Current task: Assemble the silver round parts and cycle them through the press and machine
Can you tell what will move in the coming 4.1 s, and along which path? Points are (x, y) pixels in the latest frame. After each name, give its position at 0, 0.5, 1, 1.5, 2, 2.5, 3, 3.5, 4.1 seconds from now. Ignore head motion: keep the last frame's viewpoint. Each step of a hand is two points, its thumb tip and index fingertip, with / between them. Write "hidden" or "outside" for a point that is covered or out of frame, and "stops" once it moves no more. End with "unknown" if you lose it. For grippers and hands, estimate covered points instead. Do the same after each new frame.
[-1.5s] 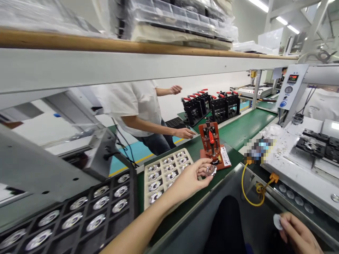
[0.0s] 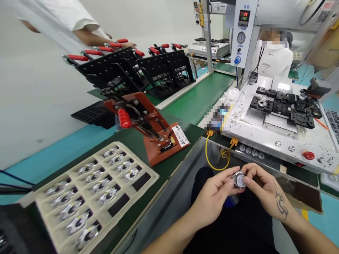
silver watch case: (239, 179) (239, 180) (238, 178) (236, 172) (234, 174) (231, 158) (199, 146) (176, 138) (161, 146)
silver watch case: (166, 146) (166, 146) (166, 146) (166, 146) (166, 146) (166, 146) (166, 146) (162, 145) (30, 185)
small round silver disc: (240, 181) (240, 182) (239, 180) (237, 173) (234, 174) (231, 158) (199, 147) (175, 139) hidden
red-handled press lever: (124, 118) (124, 118) (124, 118) (124, 118) (124, 118) (95, 91) (54, 53) (121, 117) (121, 117)
left hand: (237, 180)/(242, 168) (238, 180)/(243, 169) (240, 184)/(243, 170) (235, 178)/(233, 159) (235, 178)/(232, 179) (161, 122)/(160, 133) (35, 44)/(63, 59) (167, 148)/(165, 147) (35, 191)/(46, 176)
right hand: (244, 176)/(248, 184) (243, 178)/(246, 185) (242, 178)/(247, 185) (238, 175)/(241, 177) (235, 178)/(234, 168) (233, 168)/(230, 154) (199, 154)/(198, 143) (175, 143)/(173, 139) (162, 146)/(169, 143)

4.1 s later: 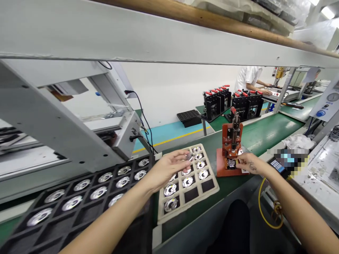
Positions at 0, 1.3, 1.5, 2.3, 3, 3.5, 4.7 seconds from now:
silver watch case: (189, 157) (79, 225) (79, 225) hidden hidden hidden hidden
silver watch case: (171, 205) (171, 206) (189, 189) outside outside outside outside
left hand: (192, 162)/(190, 154) (170, 213)/(175, 207) (189, 197)/(193, 197) outside outside outside outside

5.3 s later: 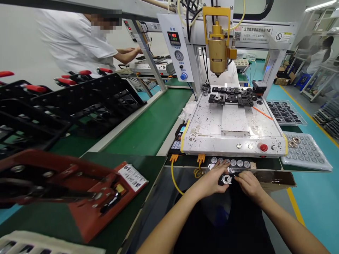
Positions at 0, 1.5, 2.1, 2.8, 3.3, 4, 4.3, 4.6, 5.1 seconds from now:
silver watch case: (227, 179) (217, 193) (216, 196) (218, 196) (220, 193) (206, 192) (200, 200) (184, 204) (139, 189)
small round silver disc: hidden (237, 192) (233, 196) (221, 197) (221, 194) (207, 192) (200, 199) (185, 202) (142, 187)
left hand: (226, 187)/(229, 178) (214, 192)/(220, 180) (214, 195)/(220, 183) (218, 196)/(224, 182) (222, 200)/(224, 184) (210, 196)/(210, 194) (202, 198)/(202, 199) (162, 205)/(164, 199) unknown
right hand: (239, 179)/(234, 181) (238, 186)/(243, 194) (235, 190)/(240, 198) (225, 191)/(229, 198) (226, 192)/(231, 199) (209, 192)/(213, 192) (208, 207)/(197, 190) (194, 205)/(179, 198) (144, 196)/(142, 181)

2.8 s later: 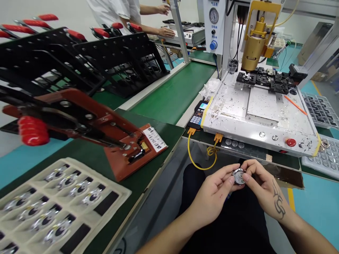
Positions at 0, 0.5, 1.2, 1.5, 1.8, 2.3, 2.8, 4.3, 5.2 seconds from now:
silver watch case: (136, 155) (136, 155) (136, 155) (136, 155) (136, 155) (136, 155) (127, 154) outside hidden
silver watch case: (239, 176) (238, 174) (226, 169) (220, 174) (207, 173) (166, 148) (139, 145) (139, 155) (139, 155)
small round silver disc: (240, 178) (239, 175) (226, 169) (220, 174) (207, 173) (168, 147) (140, 145) hidden hidden
red-handled press lever: (33, 131) (33, 131) (33, 131) (33, 131) (33, 131) hidden outside outside outside
left hand: (239, 176)/(243, 165) (240, 181)/(242, 167) (229, 174)/(227, 172) (221, 173)/(220, 174) (188, 168)/(189, 163) unknown
right hand: (244, 173)/(246, 182) (243, 175)/(247, 182) (228, 170)/(229, 171) (224, 183)/(216, 165) (212, 178)/(201, 167) (169, 156)/(168, 142) (144, 151)/(142, 143) (96, 85)/(118, 105) unknown

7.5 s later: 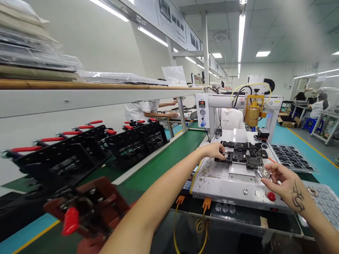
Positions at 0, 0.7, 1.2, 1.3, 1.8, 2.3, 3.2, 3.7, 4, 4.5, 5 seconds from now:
silver watch case: (225, 155) (197, 157) (203, 196) (214, 212) (232, 235) (231, 236) (233, 219) (223, 235) (219, 241) (219, 248) (220, 251)
silver watch case: (264, 173) (222, 156) (224, 156) (224, 156) (224, 156) (224, 156) (224, 156) hidden hidden hidden hidden
small round silver disc: hidden hidden hidden hidden (236, 219) (236, 221) (259, 226) (241, 232) (235, 242) (224, 248) (220, 253)
left hand: (225, 160)/(224, 155) (206, 161)/(203, 152) (208, 202)/(207, 188) (217, 219)/(219, 206) (231, 248)/(236, 231) (230, 248)/(236, 229) (234, 224)/(235, 215) (229, 248)/(223, 229) (217, 238)/(222, 229) (215, 247)/(222, 232) (217, 250)/(224, 235)
right hand: (261, 178)/(263, 169) (222, 157)/(226, 157) (274, 169)/(275, 168) (288, 187)/(295, 188) (246, 227)/(242, 226) (238, 224)/(235, 216) (260, 226)/(259, 225) (241, 228)/(245, 234) (238, 235)/(243, 246) (228, 240)/(234, 253) (224, 246)/outside

